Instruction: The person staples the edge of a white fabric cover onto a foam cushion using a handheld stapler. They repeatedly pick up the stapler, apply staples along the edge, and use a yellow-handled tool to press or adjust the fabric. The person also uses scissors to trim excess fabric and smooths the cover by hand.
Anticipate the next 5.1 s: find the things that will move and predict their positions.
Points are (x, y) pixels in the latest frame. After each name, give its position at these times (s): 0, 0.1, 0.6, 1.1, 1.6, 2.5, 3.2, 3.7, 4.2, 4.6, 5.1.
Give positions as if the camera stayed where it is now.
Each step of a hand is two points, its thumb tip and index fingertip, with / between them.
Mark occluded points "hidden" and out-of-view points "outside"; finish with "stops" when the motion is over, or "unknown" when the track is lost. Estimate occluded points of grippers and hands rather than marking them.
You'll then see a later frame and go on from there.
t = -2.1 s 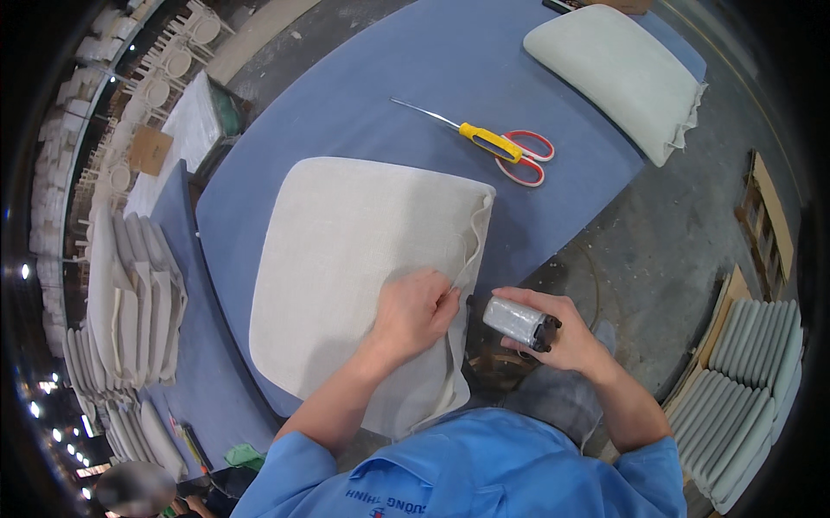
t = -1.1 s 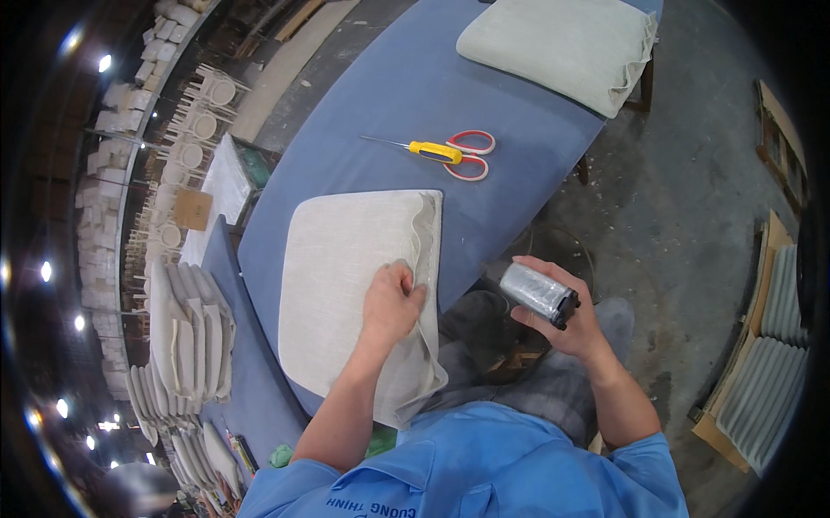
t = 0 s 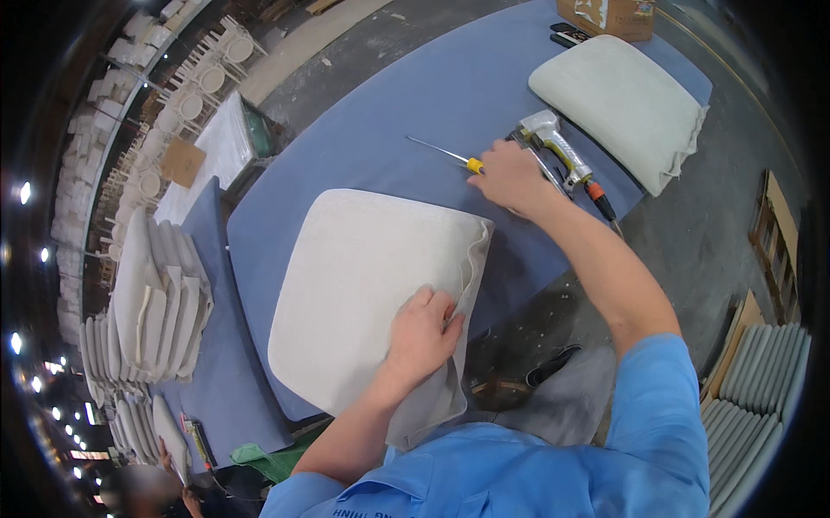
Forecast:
silver pneumatic staple gun: (552, 145) (552, 145) (552, 145) (552, 145) (552, 145) (552, 145) (552, 145) (552, 145) (552, 145) (552, 145) (569, 150)
yellow-handled screwdriver: (472, 164) (496, 158) (575, 360) (560, 370) (570, 361) (579, 341) (541, 349) (535, 375) (547, 388) (546, 254) (519, 195)
right hand: (481, 171)/(496, 161) (491, 167)/(500, 154) (571, 367)/(574, 347) (563, 379)/(563, 359) (573, 368)/(572, 350) (585, 346)/(581, 329) (538, 352)/(535, 351) (530, 370)/(523, 379) (557, 370)/(536, 376) (541, 258)/(551, 250) (570, 152)/(580, 140)

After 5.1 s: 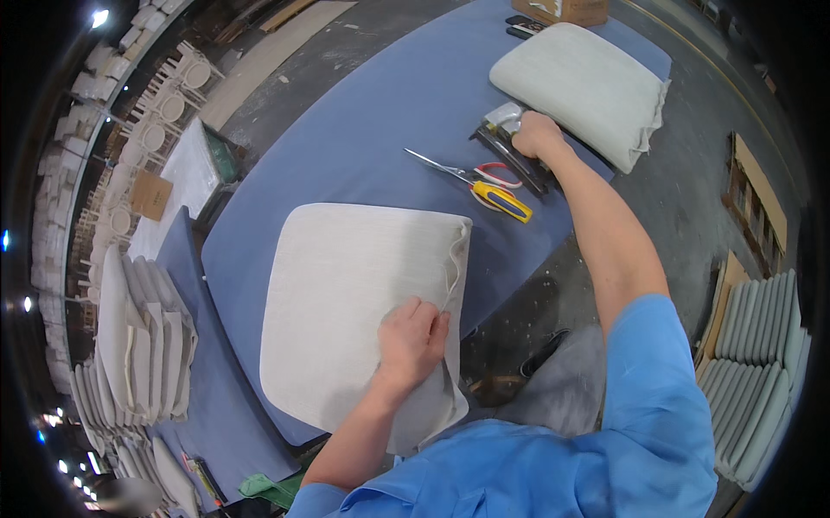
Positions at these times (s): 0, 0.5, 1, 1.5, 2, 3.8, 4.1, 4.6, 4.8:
silver pneumatic staple gun: (514, 140) (592, 231) (509, 325) (489, 320) (481, 314) (472, 318) (481, 318) (478, 324) (477, 324)
right hand: (514, 142)/(523, 129) (546, 242)/(552, 207) (495, 358)/(482, 305) (495, 348)/(470, 302) (499, 341)/(465, 299) (488, 343)/(459, 303) (490, 349)/(466, 302) (489, 352)/(464, 307) (491, 350)/(461, 307)

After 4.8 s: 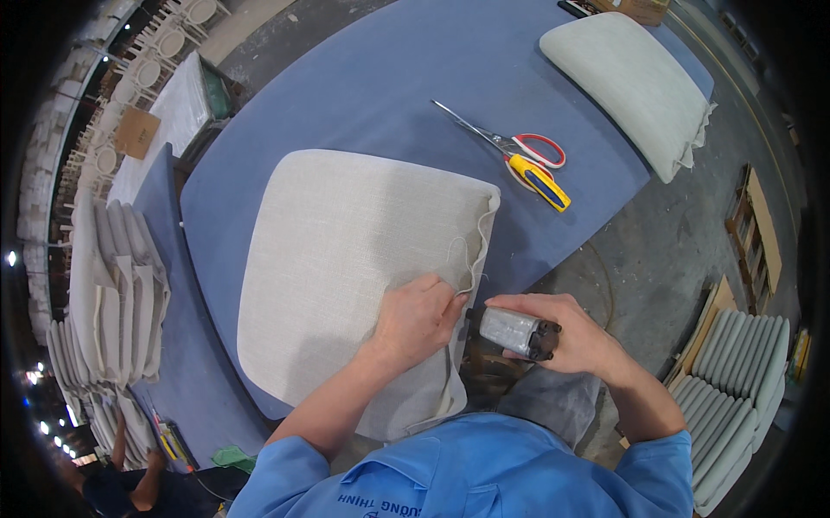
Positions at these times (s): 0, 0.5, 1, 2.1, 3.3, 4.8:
silver pneumatic staple gun: (517, 334) (509, 332) (531, 351) (511, 343) (504, 350) (506, 354)
left hand: (462, 298)/(444, 308) (465, 296)/(446, 306) (456, 321)/(436, 329) (455, 315)/(440, 326) (460, 314)/(442, 323) (450, 328)/(435, 337)
right hand: (513, 353)/(490, 300) (508, 353)/(489, 303) (515, 371)/(510, 315) (514, 361)/(485, 308) (508, 371)/(481, 318) (512, 375)/(481, 322)

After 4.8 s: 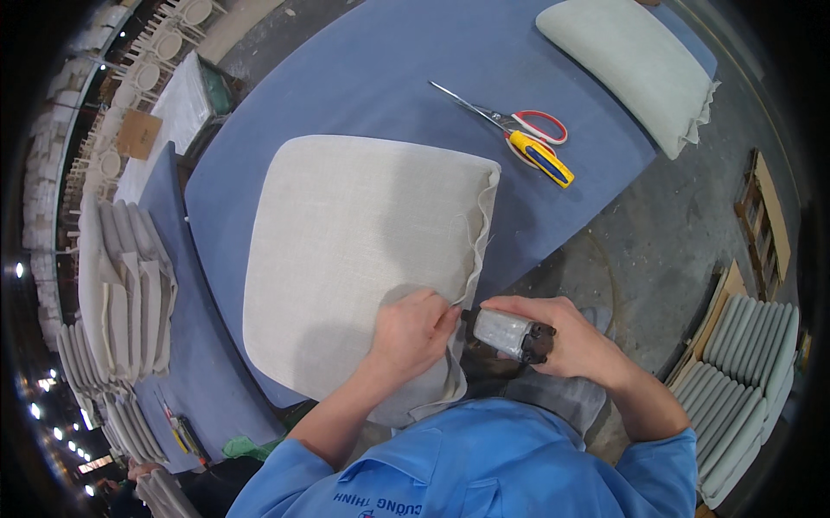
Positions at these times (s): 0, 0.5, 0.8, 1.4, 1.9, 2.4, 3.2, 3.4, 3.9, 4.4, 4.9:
silver pneumatic staple gun: (512, 335) (515, 346) (512, 347) (517, 349) (572, 343) (579, 328) (530, 318) (524, 311) (521, 312) (519, 310) (521, 318)
off-white fabric-covered seat cushion: (366, 267) (365, 267) (365, 266) (361, 274) (368, 274) (366, 260) (364, 252) stops
left hand: (455, 309)/(441, 319) (456, 310)/(439, 322) (458, 311)/(439, 321) (457, 312)/(437, 321) (458, 255)/(434, 264) (471, 276)/(437, 294) (451, 302)/(436, 322) (452, 303)/(441, 322) (455, 304)/(442, 325) (456, 301)/(440, 319) (453, 302)/(437, 317)
right hand: (520, 357)/(486, 303) (523, 362)/(489, 309) (521, 363)/(485, 309) (514, 370)/(498, 315) (550, 360)/(560, 307) (558, 348)/(570, 292) (526, 337)/(500, 284) (524, 330)/(492, 278) (521, 333)/(490, 281) (528, 329)/(489, 276) (522, 338)/(491, 285)

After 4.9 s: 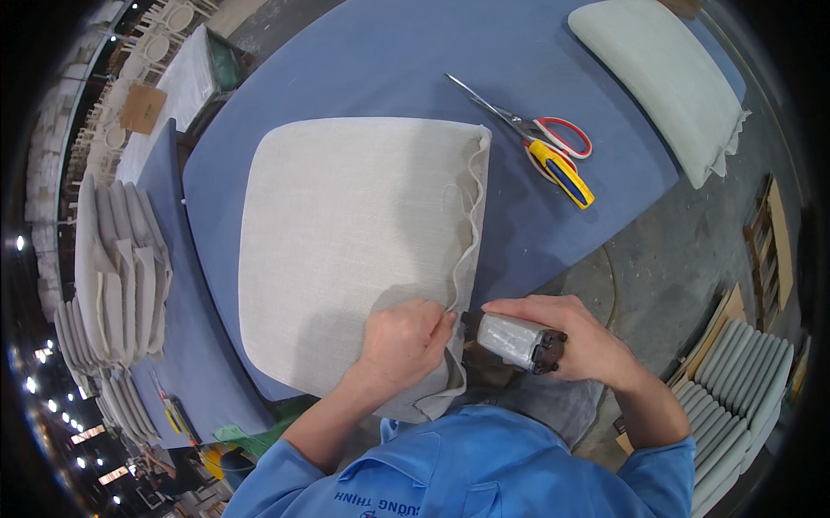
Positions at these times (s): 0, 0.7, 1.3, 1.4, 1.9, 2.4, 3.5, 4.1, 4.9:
silver pneumatic staple gun: (519, 343) (546, 343) (517, 352) (515, 351) (520, 348) (510, 355) (542, 370) (511, 361) (515, 366)
left hand: (451, 316)/(432, 330) (459, 328)/(434, 338) (449, 326)/(431, 337) (449, 326)/(432, 337) (448, 321)/(430, 332) (448, 319)/(429, 331) (453, 335)/(427, 349) (445, 332)/(428, 348) (445, 330)/(429, 343)
right hand: (517, 363)/(492, 305) (534, 364)/(517, 305) (515, 369)/(489, 316) (515, 367)/(488, 315) (521, 366)/(490, 312) (516, 372)/(483, 319) (528, 386)/(518, 334) (515, 375)/(483, 324) (517, 383)/(489, 331)

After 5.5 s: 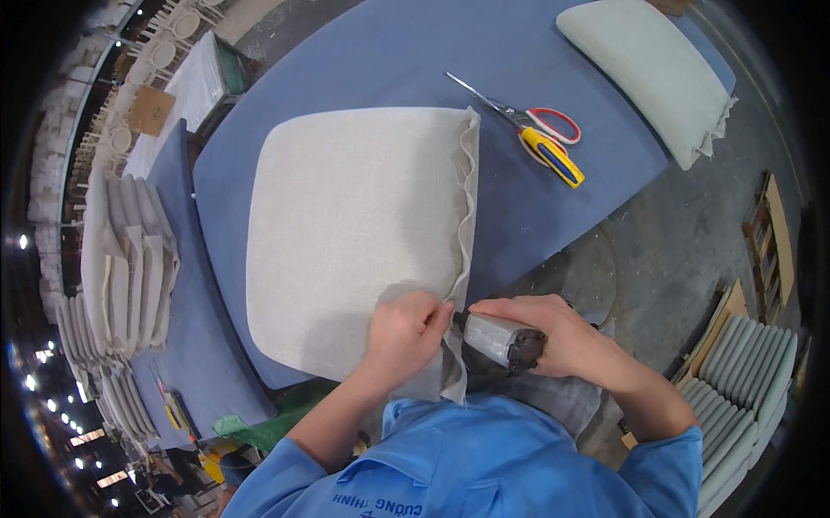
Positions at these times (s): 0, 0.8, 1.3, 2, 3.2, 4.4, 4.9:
silver pneumatic staple gun: (502, 341) (512, 347) (502, 341) (505, 354) (523, 363) (560, 339) (555, 335)
left hand: (452, 306)/(435, 320) (442, 329)/(424, 342) (447, 327)/(427, 341) (445, 328)/(425, 340) (442, 342)/(420, 359) (387, 389)/(386, 399) (338, 351)/(361, 336)
right hand: (509, 353)/(477, 306) (517, 363)/(483, 314) (506, 361)/(472, 312) (511, 367)/(476, 319) (519, 376)/(496, 328) (537, 360)/(537, 305) (534, 352)/(537, 299)

